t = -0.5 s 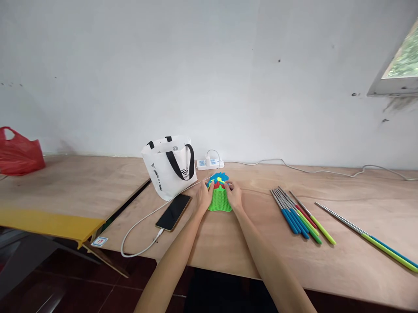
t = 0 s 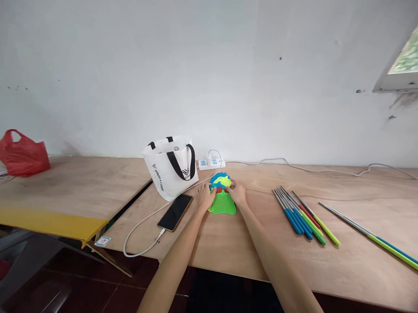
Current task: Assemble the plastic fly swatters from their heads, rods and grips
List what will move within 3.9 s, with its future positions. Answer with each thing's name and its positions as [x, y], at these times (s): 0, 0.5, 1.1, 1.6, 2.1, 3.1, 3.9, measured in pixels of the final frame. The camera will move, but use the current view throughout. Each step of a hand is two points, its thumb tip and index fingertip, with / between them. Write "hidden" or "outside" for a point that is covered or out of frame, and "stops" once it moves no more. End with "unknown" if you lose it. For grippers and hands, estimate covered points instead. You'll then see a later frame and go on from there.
green fly swatter head: [222, 204] [222, 206] [222, 207] [222, 207] [223, 208] [226, 214] [225, 216]
red fly swatter head: [221, 190] [221, 192] [219, 194] [216, 192] [220, 193] [221, 199] [223, 199]
right hand: [227, 186]/[229, 179] [230, 187]/[225, 181] [233, 187]/[234, 189] [230, 187]/[232, 187] [231, 188]/[229, 187] [232, 188]/[228, 185] [232, 193]/[230, 192]

